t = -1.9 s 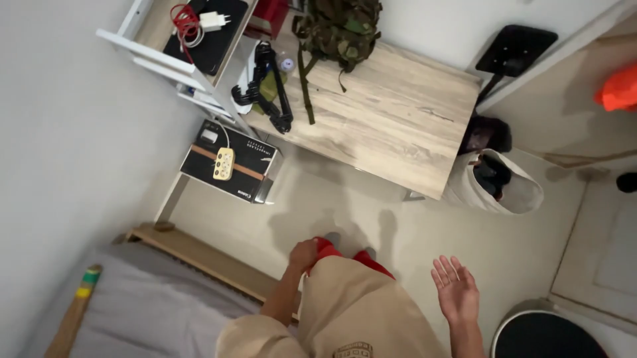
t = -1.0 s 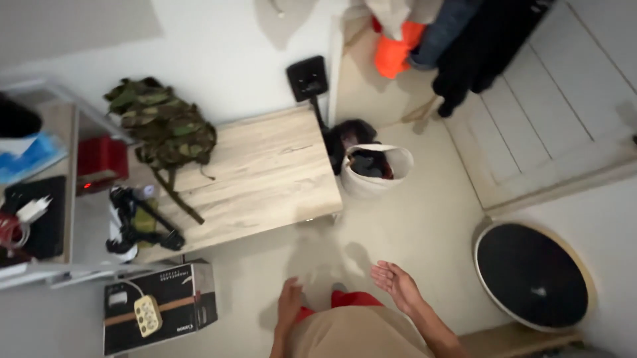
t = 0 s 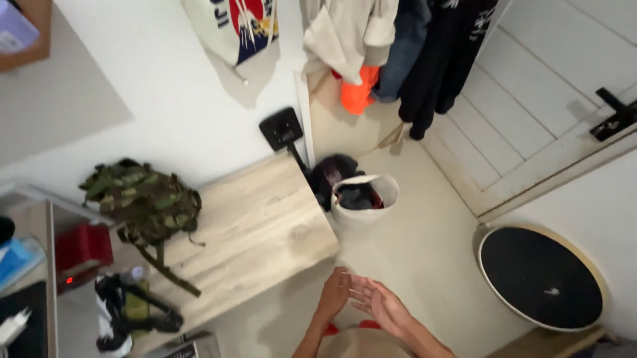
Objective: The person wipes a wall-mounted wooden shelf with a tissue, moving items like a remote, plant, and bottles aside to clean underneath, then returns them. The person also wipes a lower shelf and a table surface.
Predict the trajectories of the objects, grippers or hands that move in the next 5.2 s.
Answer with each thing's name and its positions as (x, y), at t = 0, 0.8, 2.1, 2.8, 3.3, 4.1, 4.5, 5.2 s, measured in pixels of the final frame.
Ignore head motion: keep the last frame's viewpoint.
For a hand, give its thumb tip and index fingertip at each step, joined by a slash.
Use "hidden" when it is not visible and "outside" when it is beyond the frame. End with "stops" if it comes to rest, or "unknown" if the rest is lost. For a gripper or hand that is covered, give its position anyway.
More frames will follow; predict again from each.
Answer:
beige long-sleeved shirt: (346, 30) outside outside outside (331, 36) (331, 36) (331, 36) hidden
left hand: (346, 276)/(347, 271) (330, 29)/(325, 28) (327, 36)/(319, 30) (359, 58)/(350, 38) (344, 141)/(332, 134) (334, 345)/(339, 351) (300, 356)/outside (177, 256)/(184, 256)
right hand: (371, 279)/(351, 279) (390, 159)/(380, 166) (361, 42)/(367, 36) (357, 10)/outside (340, 145)/(336, 152) (312, 253)/(308, 268) (294, 237)/(291, 249) (138, 109)/(138, 103)

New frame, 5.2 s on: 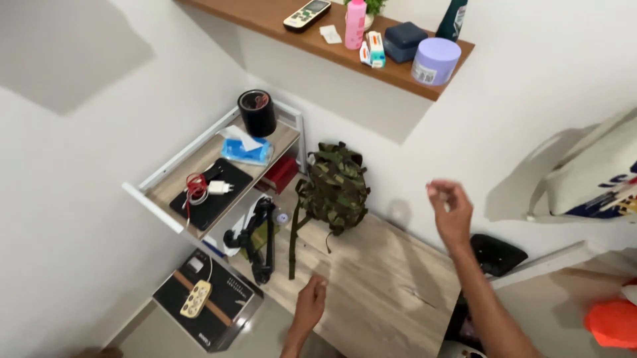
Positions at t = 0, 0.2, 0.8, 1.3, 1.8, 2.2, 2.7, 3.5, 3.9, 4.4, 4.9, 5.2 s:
pink bottle: (354, 25) (354, 25) (354, 25) (353, 17) (396, 4) (397, 21) (394, 8) stops
dark roll-on deodorant: (453, 20) (453, 20) (453, 20) (453, 20) (453, 20) (453, 20) hidden hidden (429, 26) (418, 15) (411, 4) (411, 4)
lavender jar: (435, 62) (435, 62) (435, 62) (435, 62) (435, 62) (435, 62) (435, 62) (435, 62) (435, 62) (435, 62) (414, 65) (427, 56)
navy square case: (403, 42) (403, 42) (403, 42) (403, 42) (403, 42) (403, 42) (385, 49) (380, 33) (380, 33) (380, 33) (380, 36) (388, 40)
white and teal ointment box: (376, 49) (376, 49) (376, 49) (376, 49) (376, 49) (376, 49) (376, 49) (362, 49) (365, 45) stops
left hand: (323, 283)/(326, 286) (330, 219)/(332, 217) (312, 65)/(311, 61) (330, 36)/(329, 31) (359, 28)/outside (360, 33)/outside (363, 35)/(352, 4) (367, 58)/(358, 32) (368, 53)/(363, 35) (374, 55)/(367, 32) (380, 53)/(375, 20) (391, 59)/(385, 26)
right hand: (431, 190)/(434, 185) (412, 122)/(420, 113) (343, 26)/(360, 17) (344, 12)/(361, 9) (387, 1)/outside (389, 20)/(408, 19) (379, 42)/(402, 21) (390, 25)/(402, 10) (426, 32)/(444, 19) (412, 15)/(432, 13) (404, 71)/(423, 36) (416, 65)/(438, 38)

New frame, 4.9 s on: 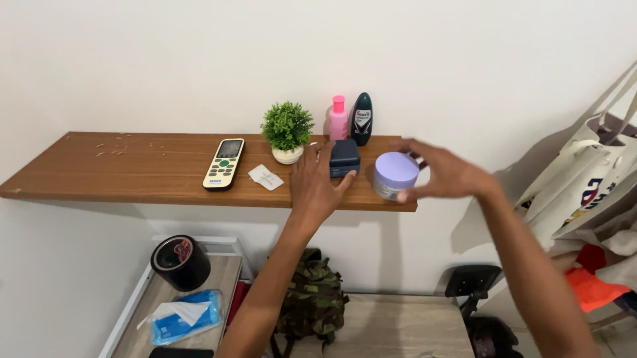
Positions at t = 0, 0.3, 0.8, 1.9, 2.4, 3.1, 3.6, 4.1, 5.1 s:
lavender jar: (395, 175) (398, 157) (390, 129) (384, 129) stops
navy square case: (344, 157) (351, 156) (357, 150) (350, 149) stops
white tissue: (179, 311) (179, 311) (179, 311) (179, 311) (179, 311) (179, 311) (172, 293) (156, 287) (279, 237)
blue tissue pack: (186, 318) (186, 318) (186, 318) (186, 318) (186, 318) (186, 318) (186, 318) (144, 314) (146, 323)
left hand: (352, 175)/(331, 143) (364, 174)/(342, 143) (372, 167)/(348, 137) (278, 351)/(285, 350) outside outside (197, 331)/(201, 324) (166, 311)/(172, 299) (229, 163)/(201, 148)
right hand: (399, 194)/(393, 145) (397, 175)/(401, 137) (386, 144)/(404, 113) (283, 287)/(281, 283) (285, 316)/(293, 324) (216, 308)/(215, 283) (191, 284)/(193, 279) (180, 273)/(181, 270) (314, 224)/(310, 212)

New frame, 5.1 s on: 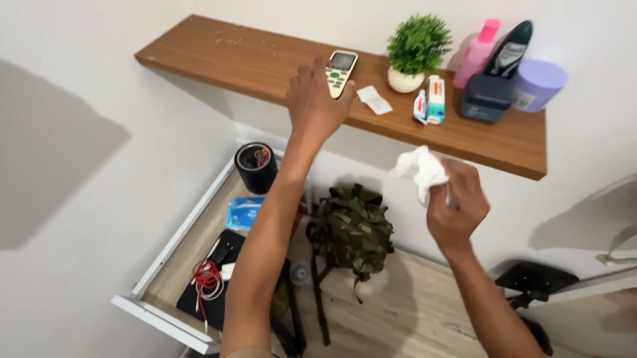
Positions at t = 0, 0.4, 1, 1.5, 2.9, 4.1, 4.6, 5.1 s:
cream remote control: (338, 74) (346, 72) (317, 68) (245, 93) (268, 84) (267, 61) (278, 59) (303, 64)
white tissue: (422, 171) (409, 71) (362, 91) (287, 83) (371, 43) (370, 78) (317, 70) (345, 85)
left hand: (353, 86)/(328, 62) (365, 90)/(337, 63) (332, 77)/(295, 49) (250, 106)/(223, 83) (273, 100)/(256, 77) (275, 81)/(255, 55) (284, 82)/(263, 55) (309, 92)/(288, 58)
right hand: (436, 173)/(439, 159) (417, 105)/(412, 89) (358, 116)/(355, 110) (308, 95)/(298, 84) (380, 69)/(377, 53) (361, 98)/(368, 104) (326, 90)/(327, 89) (324, 111)/(333, 111)

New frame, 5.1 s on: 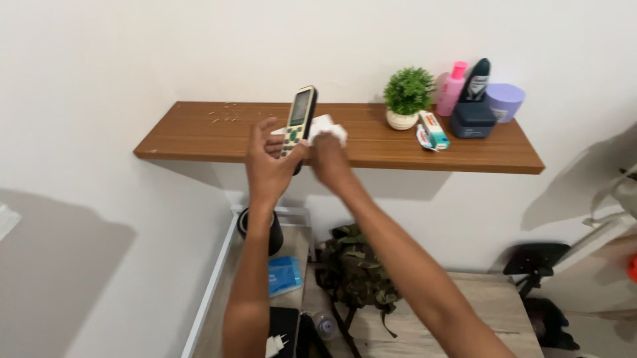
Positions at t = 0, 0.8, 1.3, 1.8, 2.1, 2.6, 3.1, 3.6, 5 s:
navy square case: (473, 119) (473, 119) (473, 119) (473, 119) hidden hidden hidden hidden (447, 109)
cream remote control: (298, 123) (351, 115) (411, 175) (390, 256) (344, 303) outside outside outside outside
white tissue: (327, 130) (406, 150) (505, 214) (470, 242) (415, 259) (348, 293) (328, 323) (324, 308) (473, 119)
left hand: (305, 144)/(276, 120) (357, 137)/(329, 110) (411, 203)/(389, 167) (391, 271)/(386, 255) (358, 306)/(341, 301) outside outside (279, 324)/(269, 322) (459, 128)/(433, 87)
right hand: (307, 156)/(315, 154) (428, 167)/(412, 144) (521, 231)/(508, 203) (485, 254)/(471, 234) (429, 271)/(413, 252) (363, 299)/(345, 286) (343, 326)/(327, 317) (340, 314)/(324, 302) (473, 136)/(455, 133)

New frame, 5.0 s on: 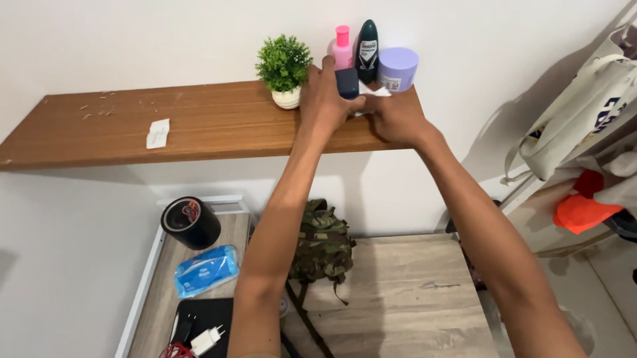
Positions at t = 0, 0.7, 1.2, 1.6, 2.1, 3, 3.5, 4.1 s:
white and teal ointment box: (322, 108) (322, 108) (322, 108) (322, 108) (322, 108) (324, 93) (266, 123) (280, 154)
small white ointment tube: (297, 122) (297, 122) (297, 122) (297, 122) (297, 122) (295, 121) (294, 121) (305, 112)
white tissue: (373, 93) (374, 110) (398, 113) (364, 127) (357, 130) (382, 147) (330, 147) (336, 144)
left hand: (362, 104)/(330, 59) (359, 109)/(331, 79) (369, 113)/(339, 74) (370, 99)/(340, 70) (302, 90)/(278, 80) (336, 111)/(316, 103) (267, 153)/(254, 145) (278, 181)/(265, 169)
right hand: (374, 112)/(357, 109) (385, 121)/(365, 116) (415, 121)/(395, 112) (372, 140)/(353, 129) (373, 147)/(353, 131) (402, 128)/(388, 132) (295, 112)/(306, 112) (306, 93)/(312, 76)

